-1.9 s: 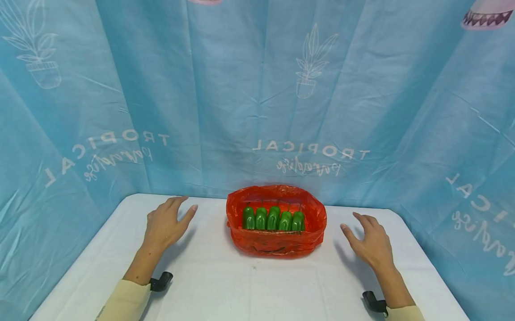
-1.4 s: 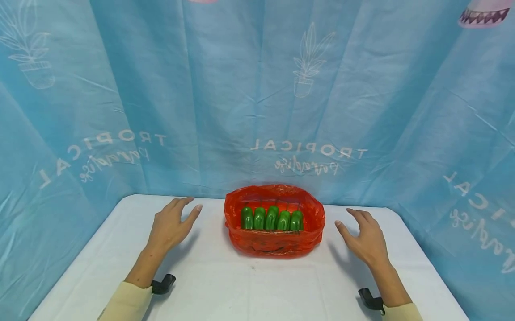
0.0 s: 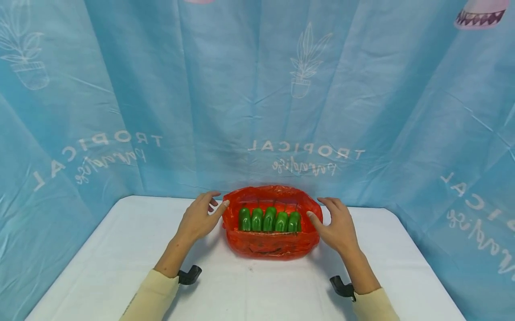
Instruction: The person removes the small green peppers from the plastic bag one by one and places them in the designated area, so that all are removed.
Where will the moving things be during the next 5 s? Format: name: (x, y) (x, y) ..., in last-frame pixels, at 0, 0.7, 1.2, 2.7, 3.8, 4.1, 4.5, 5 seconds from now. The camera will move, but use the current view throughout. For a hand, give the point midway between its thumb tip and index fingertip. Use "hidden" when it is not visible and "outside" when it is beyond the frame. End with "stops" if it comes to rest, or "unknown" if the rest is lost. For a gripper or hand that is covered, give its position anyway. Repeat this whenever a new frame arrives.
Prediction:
small green pepper: (295, 223) (295, 223) (295, 223) (291, 223) (292, 222) (292, 220) (292, 216) (296, 211)
right hand: (307, 206) (289, 205) (285, 208) (286, 221) (288, 219) (288, 216) (286, 209) (289, 199)

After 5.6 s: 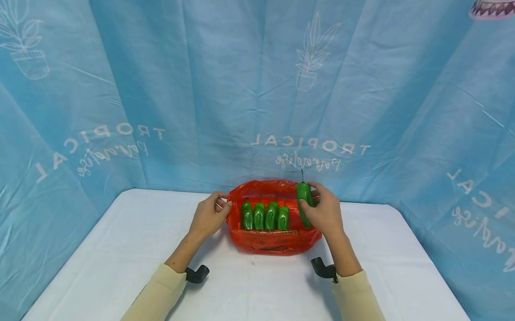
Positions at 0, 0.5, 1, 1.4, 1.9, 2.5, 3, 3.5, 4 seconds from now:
small green pepper: (305, 203) (315, 202) (323, 204) (328, 206) (330, 210) (332, 217) (332, 220) stops
right hand: (298, 191) (308, 190) (317, 191) (322, 193) (324, 197) (325, 205) (324, 210) stops

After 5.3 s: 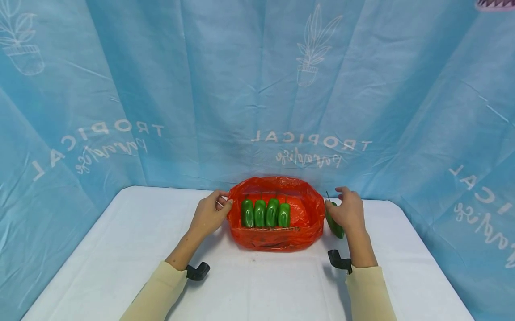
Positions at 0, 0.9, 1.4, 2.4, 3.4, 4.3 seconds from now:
right hand: (325, 196) (306, 195) (292, 199) (281, 210) (278, 217) (281, 213)

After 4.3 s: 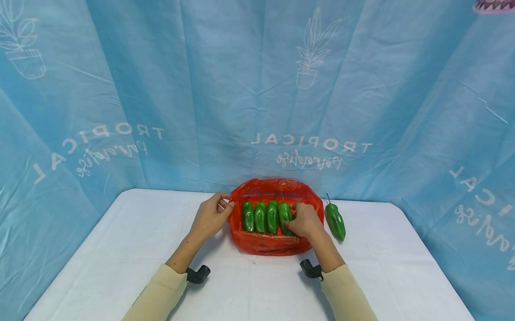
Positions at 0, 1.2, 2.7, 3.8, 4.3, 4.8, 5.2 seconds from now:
small green pepper: (286, 218) (290, 212) (299, 206) (309, 208) (317, 209) (326, 210) (337, 213)
right hand: (282, 215) (286, 205) (294, 198) (304, 201) (312, 202) (321, 203) (332, 206)

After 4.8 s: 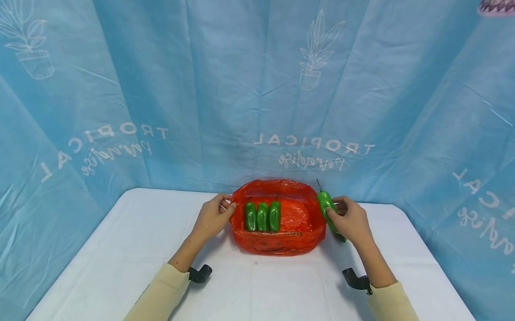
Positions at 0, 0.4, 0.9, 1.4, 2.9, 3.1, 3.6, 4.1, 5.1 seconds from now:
small green pepper: (328, 211) (339, 214) (345, 216) (350, 219) (350, 223) stops
right hand: (324, 204) (335, 207) (342, 209) (346, 212) (347, 219) (346, 220) (346, 218) (347, 216) (340, 208)

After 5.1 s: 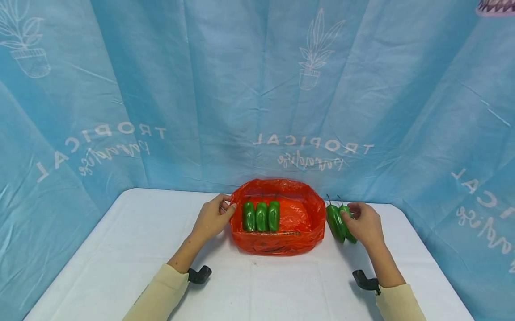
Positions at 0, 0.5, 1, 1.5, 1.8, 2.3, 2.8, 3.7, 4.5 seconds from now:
right hand: (339, 208) (332, 207) (324, 205) (314, 206) (307, 206) (293, 206) (281, 207) (272, 213) (270, 214)

